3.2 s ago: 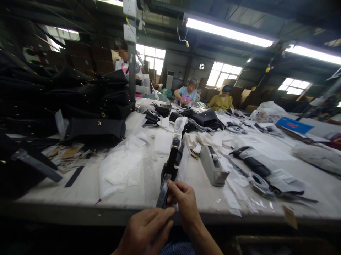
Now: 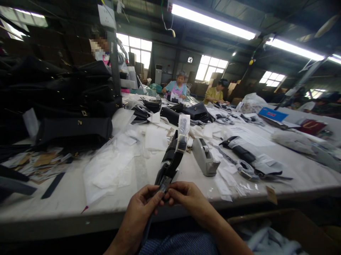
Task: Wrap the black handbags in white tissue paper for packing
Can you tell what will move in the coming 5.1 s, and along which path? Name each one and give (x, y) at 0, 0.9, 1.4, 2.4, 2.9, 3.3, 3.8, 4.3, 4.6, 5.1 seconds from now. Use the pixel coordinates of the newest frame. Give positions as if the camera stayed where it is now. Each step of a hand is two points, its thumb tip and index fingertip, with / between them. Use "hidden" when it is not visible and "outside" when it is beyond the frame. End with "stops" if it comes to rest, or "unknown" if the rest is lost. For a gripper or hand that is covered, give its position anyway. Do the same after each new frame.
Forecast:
black handbag wrapped in white tissue: (173, 157) (172, 160) (172, 159) (172, 156) (183, 151) (193, 173) (184, 159) stops
translucent strap sleeve: (161, 191) (160, 196) (159, 198) hidden hidden hidden hidden hidden hidden hidden
left hand: (165, 191)/(165, 190) (168, 193)/(167, 200) (166, 195)/(167, 198) (165, 178)/(158, 164) (155, 137)/(156, 128) unknown
right hand: (166, 190)/(161, 193) (164, 188)/(163, 197) (171, 190)/(158, 189) (185, 123)/(181, 111) (197, 101)/(203, 107) (192, 114)/(190, 125) (192, 198)/(188, 201) (179, 206)/(173, 208) (178, 205)/(172, 208) (177, 207)/(169, 208)

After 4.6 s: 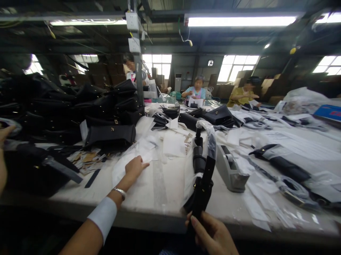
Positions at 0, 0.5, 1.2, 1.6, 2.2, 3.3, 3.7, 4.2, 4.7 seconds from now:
translucent strap sleeve: hidden (142, 165) (169, 246) (165, 248) (165, 244) outside (174, 246) (192, 222) (190, 216)
left hand: (147, 161)/(144, 160) (152, 167)/(148, 155) (181, 223)/(179, 219) (170, 232)/(167, 227) (167, 244)/(165, 237) (168, 248)/(167, 235) (181, 224)/(181, 224) (197, 201)/(196, 199) (193, 192)/(190, 189)
right hand: (192, 216)/(186, 219) (190, 218)/(183, 218) (190, 220)/(184, 223) (191, 227)/(186, 224) (191, 220)/(188, 212) (185, 221)/(181, 213) (191, 216)/(185, 208) (206, 208)/(198, 205) (199, 197)/(195, 207)

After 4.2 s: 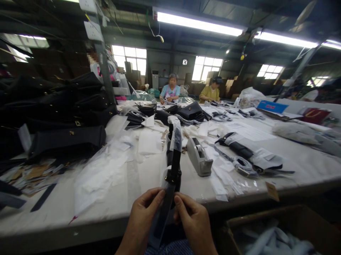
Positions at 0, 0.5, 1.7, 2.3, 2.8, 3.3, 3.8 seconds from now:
black handbag wrapped in white tissue: (173, 157) (172, 156) (163, 156) stops
translucent strap sleeve: (162, 214) (160, 209) (159, 190) (160, 191) (159, 188) (158, 193) (150, 216)
left hand: (165, 192)/(167, 191) (162, 185)/(162, 183) (158, 200)/(163, 193) (159, 191)/(161, 192) (157, 198)/(164, 193) (157, 211)/(166, 198) (155, 192)/(158, 196)
right hand: (174, 197)/(170, 196) (168, 189)/(166, 198) (162, 183)/(163, 199) (162, 184)/(160, 199) (162, 184)/(160, 199) (161, 184)/(163, 204) (163, 185)/(162, 203)

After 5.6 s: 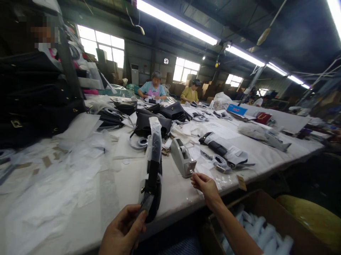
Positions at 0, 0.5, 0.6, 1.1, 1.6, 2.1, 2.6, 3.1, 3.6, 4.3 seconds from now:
black handbag wrapped in white tissue: (152, 170) (152, 164) (151, 164) (153, 164) (149, 166) (150, 167) (148, 160) (148, 161) (150, 162) (157, 164)
translucent strap sleeve: (145, 205) (143, 209) (143, 209) (143, 213) (141, 214) (141, 220) outside (131, 238) (134, 224) (160, 233)
piece of clear tape: (192, 172) (145, 202) (144, 203) (147, 204) (146, 203) (147, 208) hidden hidden hidden hidden
left hand: (149, 208)/(146, 210) (149, 212)/(147, 212) (148, 213)/(147, 212) (147, 212)/(145, 206) (150, 212)/(147, 221) (148, 215)/(136, 224) (145, 214)/(132, 226) (144, 213)/(132, 224) (145, 212)/(134, 221) (156, 207)/(160, 209)
right hand: (191, 173)/(192, 176) (144, 202)/(150, 213) (144, 202)/(151, 215) (149, 210)/(146, 212) (149, 207)/(145, 220) (156, 211)/(155, 219) (134, 214)/(137, 217) (141, 220)/(130, 212) (154, 221)/(143, 219) (163, 173)/(163, 158)

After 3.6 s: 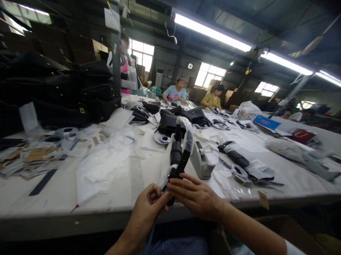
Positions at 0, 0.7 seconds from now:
translucent strap sleeve: (163, 198) (181, 212)
left hand: (171, 192)/(160, 198) (180, 190)/(182, 194)
right hand: (179, 199)/(170, 196) (187, 166)/(186, 155)

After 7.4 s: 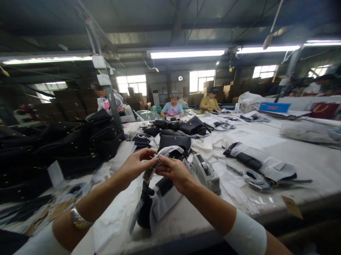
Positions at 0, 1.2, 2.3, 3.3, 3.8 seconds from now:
left hand: (161, 159)/(158, 156) (150, 177)/(151, 168) (159, 159)/(160, 162) (152, 160)/(153, 161) unknown
right hand: (159, 155)/(157, 160) (164, 156)/(160, 160) (158, 158)/(158, 160) (185, 177)/(188, 167) (184, 169)/(183, 168)

